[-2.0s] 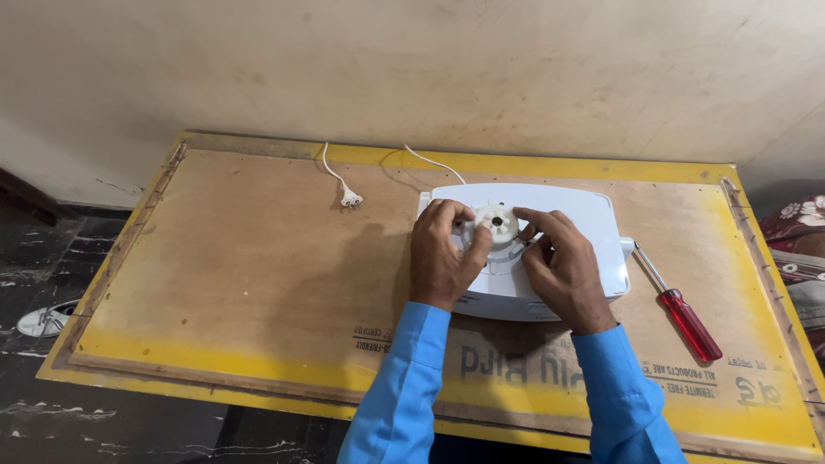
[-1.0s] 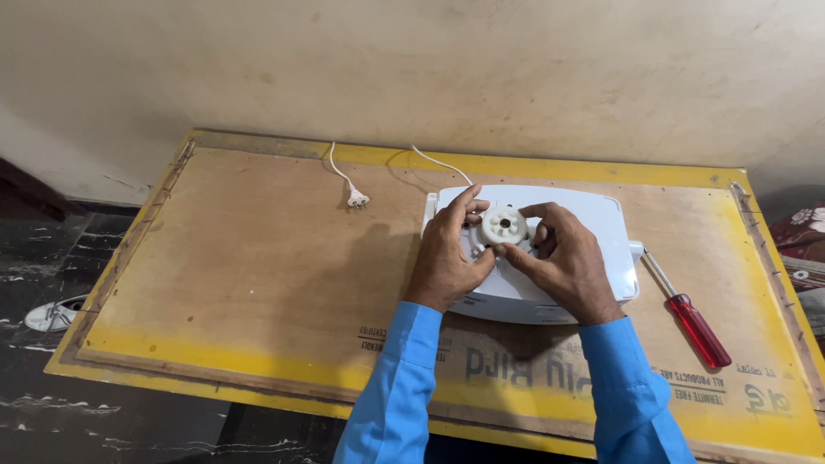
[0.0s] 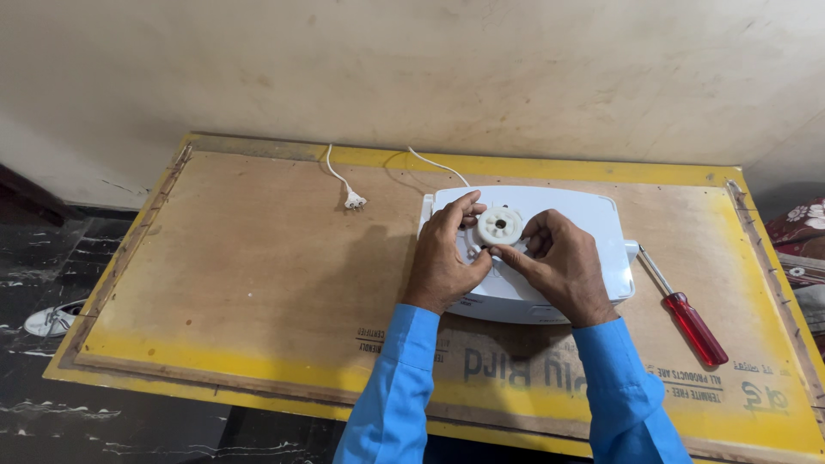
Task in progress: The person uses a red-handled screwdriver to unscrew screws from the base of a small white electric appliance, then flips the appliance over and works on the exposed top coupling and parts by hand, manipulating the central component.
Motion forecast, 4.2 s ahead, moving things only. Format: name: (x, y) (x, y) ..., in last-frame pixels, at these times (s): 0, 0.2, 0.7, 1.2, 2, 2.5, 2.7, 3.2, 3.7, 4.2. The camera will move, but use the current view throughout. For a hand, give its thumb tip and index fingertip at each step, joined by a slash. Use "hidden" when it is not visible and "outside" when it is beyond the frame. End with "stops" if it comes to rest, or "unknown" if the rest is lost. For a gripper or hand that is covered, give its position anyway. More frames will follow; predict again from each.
left hand: (488, 251)/(478, 193) (487, 252)/(476, 194) (485, 251)/(476, 194) (496, 253)/(476, 193) (460, 230)/(464, 188) (454, 230)/(441, 194) (441, 226)/(436, 193) stops
right hand: (494, 252)/(528, 238) (521, 241)/(526, 242) (540, 243)/(517, 215) (536, 249)/(519, 218) (550, 245)/(540, 229) (569, 354)/(570, 326) (540, 371)/(561, 323) (533, 359)/(563, 307) (541, 357)/(569, 306) (547, 357)/(568, 328)

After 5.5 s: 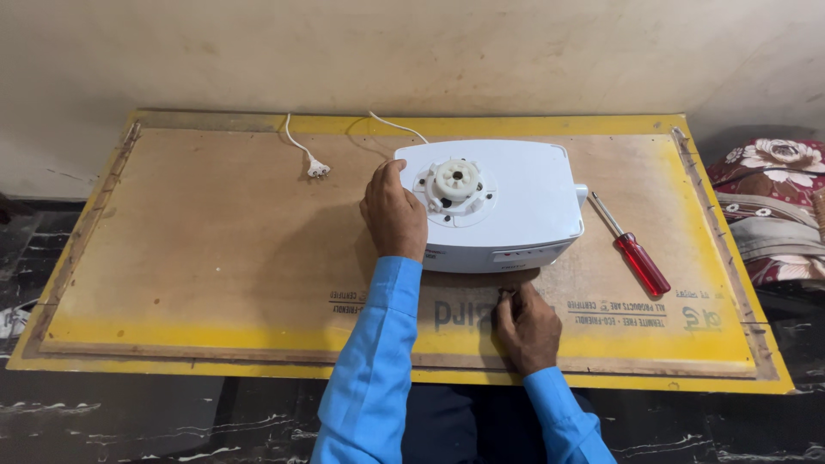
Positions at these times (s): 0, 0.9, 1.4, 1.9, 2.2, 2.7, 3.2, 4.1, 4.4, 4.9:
left hand: (401, 192)/(402, 165) outside unknown
right hand: (506, 295)/(510, 290) (502, 300)/(507, 296) (504, 308)/(507, 301) (504, 320)/(508, 312) (505, 322)/(507, 313) (498, 327)/(500, 317) (486, 340)/(509, 313) (478, 343)/(512, 292) (475, 338)/(506, 292) (484, 335)/(508, 290)

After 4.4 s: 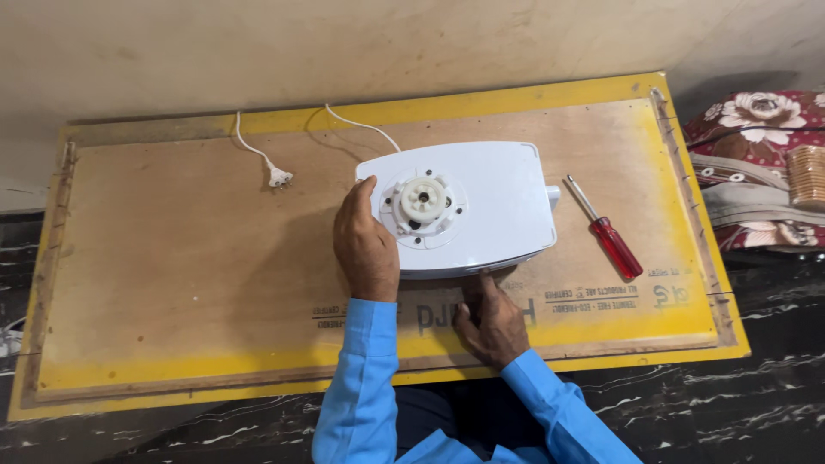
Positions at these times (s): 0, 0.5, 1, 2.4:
right hand: (463, 308)/(488, 266) (471, 304)/(491, 263) (474, 300)/(494, 259) (476, 300)/(485, 290)

